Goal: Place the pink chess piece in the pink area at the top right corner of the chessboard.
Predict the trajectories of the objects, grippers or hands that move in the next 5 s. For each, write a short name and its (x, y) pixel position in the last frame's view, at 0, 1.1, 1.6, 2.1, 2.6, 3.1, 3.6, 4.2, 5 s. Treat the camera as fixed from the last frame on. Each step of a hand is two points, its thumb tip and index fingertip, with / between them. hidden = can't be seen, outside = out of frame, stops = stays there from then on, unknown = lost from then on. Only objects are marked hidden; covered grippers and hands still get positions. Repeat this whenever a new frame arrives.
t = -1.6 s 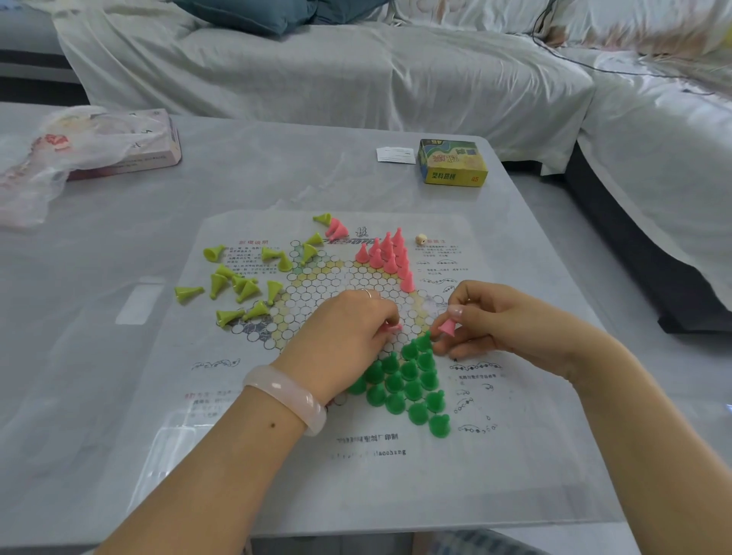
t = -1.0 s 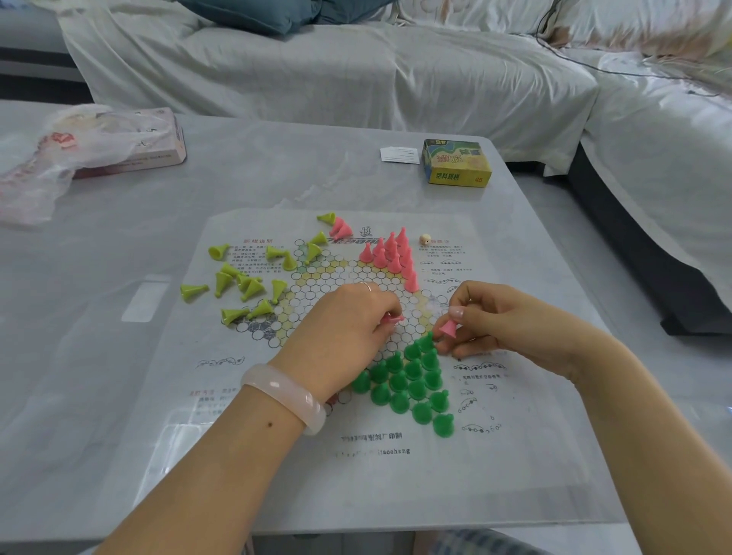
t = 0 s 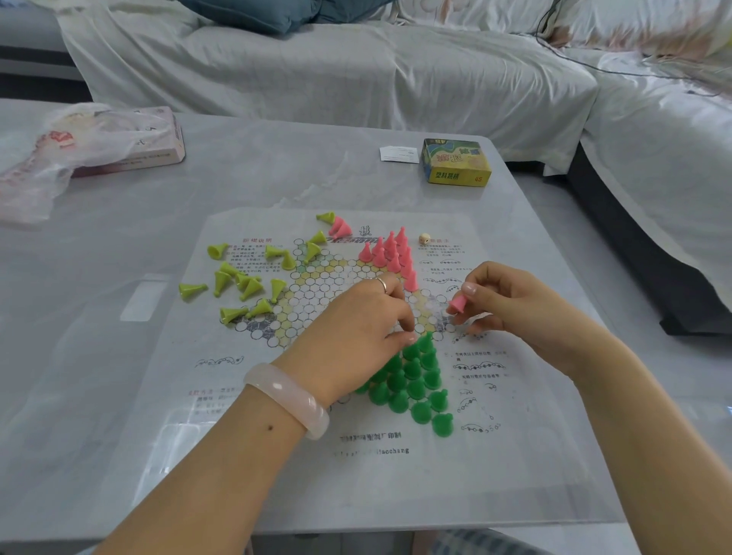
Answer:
pink cone chess piece: (459, 302) (457, 308) (407, 264) (392, 275) stops
pink cone chess piece: hidden hidden hidden hidden hidden hidden (310, 271) (312, 270) (340, 260)
left hand: (421, 326)/(419, 321) (416, 323)/(419, 317) (332, 265)/(361, 268) (300, 262)/(319, 272) (301, 264)/(320, 274) (302, 264)/(320, 272) (309, 269)/(322, 262) (308, 268)/(321, 264) (348, 259)/(337, 242)
right hand: (459, 289)/(459, 300) (458, 294)/(458, 307) (414, 255)/(407, 253) (393, 261)/(395, 261) (397, 261)/(396, 260) (395, 263)/(395, 262) (400, 257)/(400, 259) (402, 260)/(402, 265) (351, 260)/(344, 250)

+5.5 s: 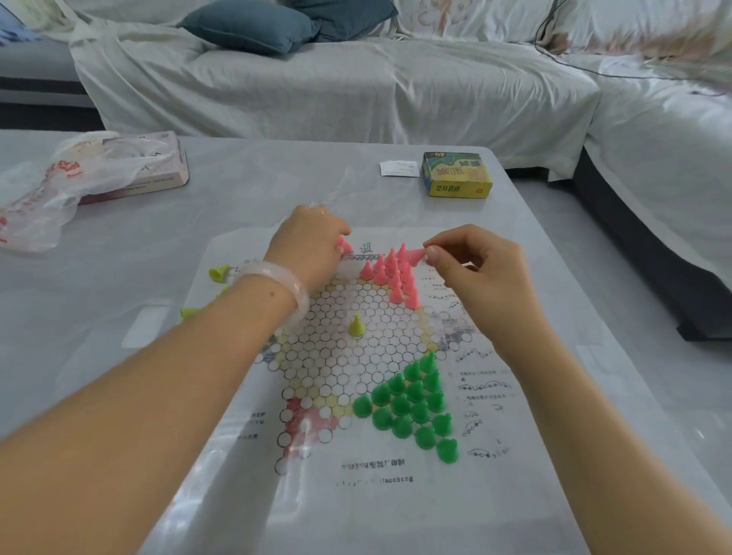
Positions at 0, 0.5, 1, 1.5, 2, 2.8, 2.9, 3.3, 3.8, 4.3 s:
pink cone chess piece: (415, 256) (426, 261) (385, 280) (381, 287) (382, 289) hidden hidden hidden (380, 290) (380, 290)
pink cone chess piece: (345, 247) (323, 248) (283, 248) (271, 240) (275, 241) (308, 275) (308, 277) (307, 272) (368, 276) (366, 283)
pink cone chess piece: (341, 240) (319, 238) (279, 234) (260, 225) (264, 224) (306, 285) (307, 287) (309, 285) (289, 260) (270, 252)
left hand: (339, 234)/(348, 224) (352, 238)/(352, 240) (287, 236)/(289, 226) (270, 227)/(276, 222) (274, 227)/(281, 222) (312, 251)/(315, 269) (312, 252)/(314, 272) (312, 249)/(315, 268) (288, 268)/(297, 242) (271, 263)/(275, 232)
right hand: (427, 250)/(425, 246) (439, 253)/(433, 253) (390, 262)/(388, 262) (381, 272)/(384, 270) (383, 272)/(384, 274) (312, 265)/(308, 252) (312, 264)/(307, 256) (315, 266)/(308, 258) (372, 258)/(370, 258) (365, 268)/(366, 265)

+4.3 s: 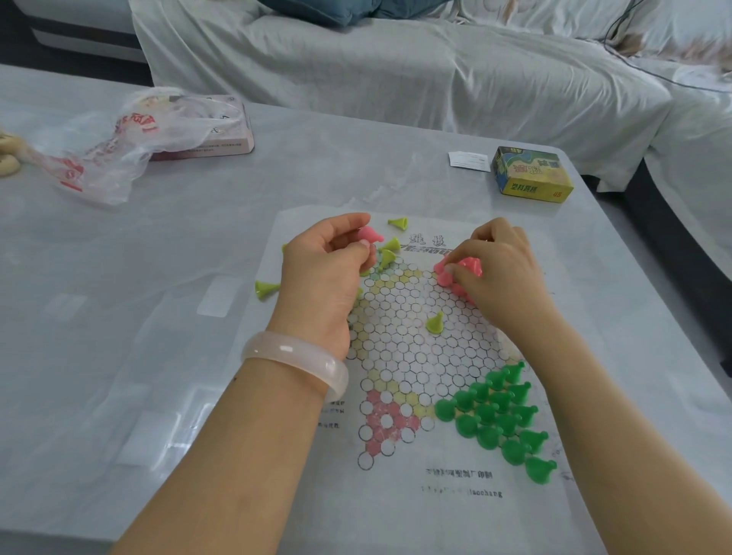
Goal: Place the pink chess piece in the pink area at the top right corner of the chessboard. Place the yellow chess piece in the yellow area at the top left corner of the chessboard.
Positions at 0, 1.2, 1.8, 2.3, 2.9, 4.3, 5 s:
pink cone chess piece: (369, 236) (393, 257) (448, 245) (430, 270) stops
yellow cone chess piece: (435, 324) (435, 324) (435, 324) (435, 324) (435, 324) (313, 302) (299, 321)
yellow cone chess piece: (353, 296) (353, 296) (353, 296) (353, 296) (353, 296) hidden (214, 264)
left hand: (366, 247)/(375, 215) (389, 251)/(386, 243) (337, 247)/(346, 250) (341, 310)/(332, 286) (337, 312)/(332, 289) (241, 314)/(246, 307) (219, 245)/(210, 247)
right hand: (446, 263)/(444, 260) (410, 252)/(404, 241) (462, 232)/(452, 233) (428, 255)/(433, 256) (444, 242)/(441, 239) (323, 285)/(310, 281) (296, 304)/(296, 304)

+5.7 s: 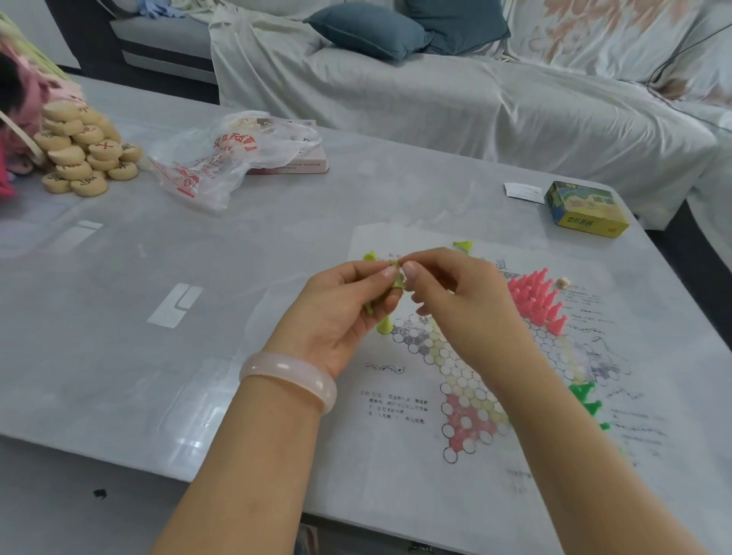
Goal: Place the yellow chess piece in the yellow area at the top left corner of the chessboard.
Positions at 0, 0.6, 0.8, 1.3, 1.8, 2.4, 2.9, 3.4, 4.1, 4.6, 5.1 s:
yellow cone chess piece: (398, 275) (410, 285) (417, 297) (400, 319) stops
yellow cone chess piece: (369, 307) (363, 289) (360, 283) (355, 271) (368, 258) (399, 283) (450, 255) (433, 279) (401, 336) stops
yellow cone chess piece: hidden hidden hidden hidden hidden hidden hidden (350, 284) (327, 273) (336, 274) (407, 293)
left hand: (396, 273)/(400, 269) (399, 280)/(417, 273) (367, 275)/(381, 252) (358, 271)/(360, 250) (379, 258)/(374, 252) (398, 263)/(412, 282) (374, 284)/(382, 266) (347, 279)/(350, 276) (346, 257)/(352, 262) (360, 257)/(368, 266) (406, 277)/(411, 295)
right hand: (404, 265)/(392, 261) (406, 286)/(398, 282) (423, 290)/(417, 290) (402, 310)/(400, 309) (408, 305)/(401, 291) (398, 285)/(396, 278) (455, 252)/(452, 249) (439, 274)/(434, 273) (402, 322)/(401, 321) (401, 325)/(401, 314) (414, 296)/(402, 285)

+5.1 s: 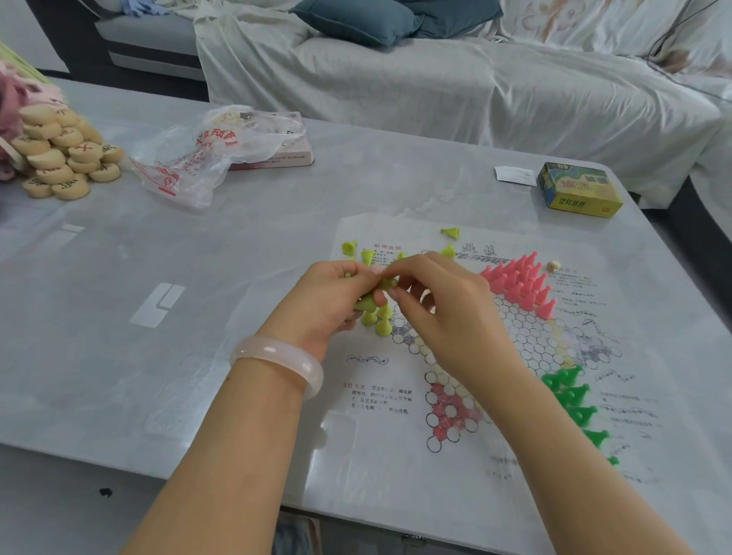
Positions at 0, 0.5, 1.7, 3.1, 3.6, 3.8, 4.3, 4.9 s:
yellow cone chess piece: (387, 283) (411, 287) (399, 304) stops
yellow cone chess piece: (366, 303) (323, 275) (326, 279) (402, 321) stops
yellow cone chess piece: hidden hidden hidden (324, 268) (324, 268) (327, 269) (393, 298) (351, 381)
yellow cone chess piece: hidden hidden hidden (306, 269) (305, 270) (309, 272) (374, 300) (343, 287)
left hand: (385, 267)/(390, 285) (326, 283)/(324, 259) (327, 276)/(326, 260) (299, 259)/(310, 246) (297, 262)/(310, 248) (301, 263)/(314, 249) (375, 286)/(391, 277) (330, 263)/(356, 251)
right hand: (393, 286)/(381, 275) (420, 278)/(411, 271) (402, 295)/(399, 284) (407, 307)/(404, 307) (401, 310)/(403, 311) (401, 313)/(403, 307) (402, 295)/(389, 283) (415, 322)/(405, 326)

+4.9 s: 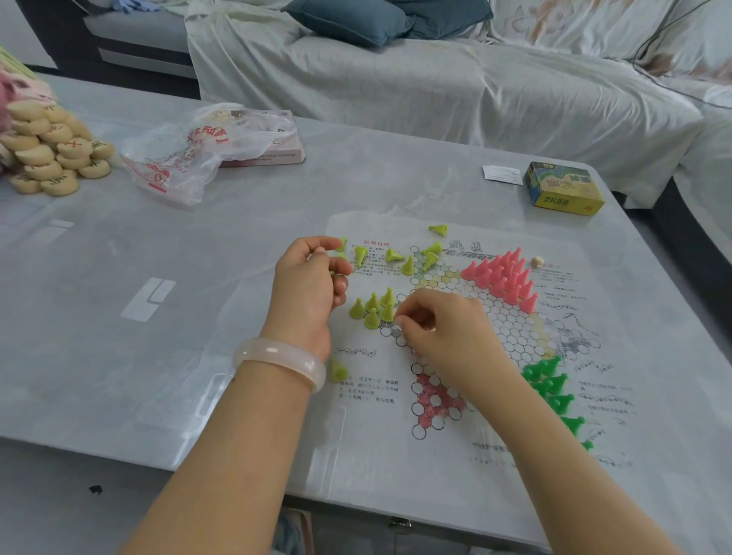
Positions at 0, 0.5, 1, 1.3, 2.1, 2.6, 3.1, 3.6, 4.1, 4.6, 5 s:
yellow cone chess piece: (339, 372) hidden hidden hidden (391, 326) stops
yellow cone chess piece: (331, 281) (307, 271) (308, 272) (312, 273) (314, 272) (316, 272) (315, 271) (316, 272) (373, 275) (455, 242) (487, 232)
left hand: (318, 257)/(343, 246) (295, 265)/(315, 242) (299, 263)/(319, 242) (304, 264)/(324, 243) (306, 264)/(326, 243) (307, 262)/(328, 242) (306, 263)/(327, 243) (310, 260)/(330, 243) (360, 228)/(408, 244) (310, 223)/(327, 219) (373, 257)/(360, 239)
right hand: (401, 314)/(392, 318) (321, 366)/(313, 356) (391, 308)/(362, 303) (410, 304)/(385, 299) (392, 320)/(383, 315) (393, 324)/(389, 316) (386, 322)/(385, 318) (390, 324)/(386, 318) (395, 281)/(387, 266) (447, 251)/(456, 243) (480, 242)/(483, 233)

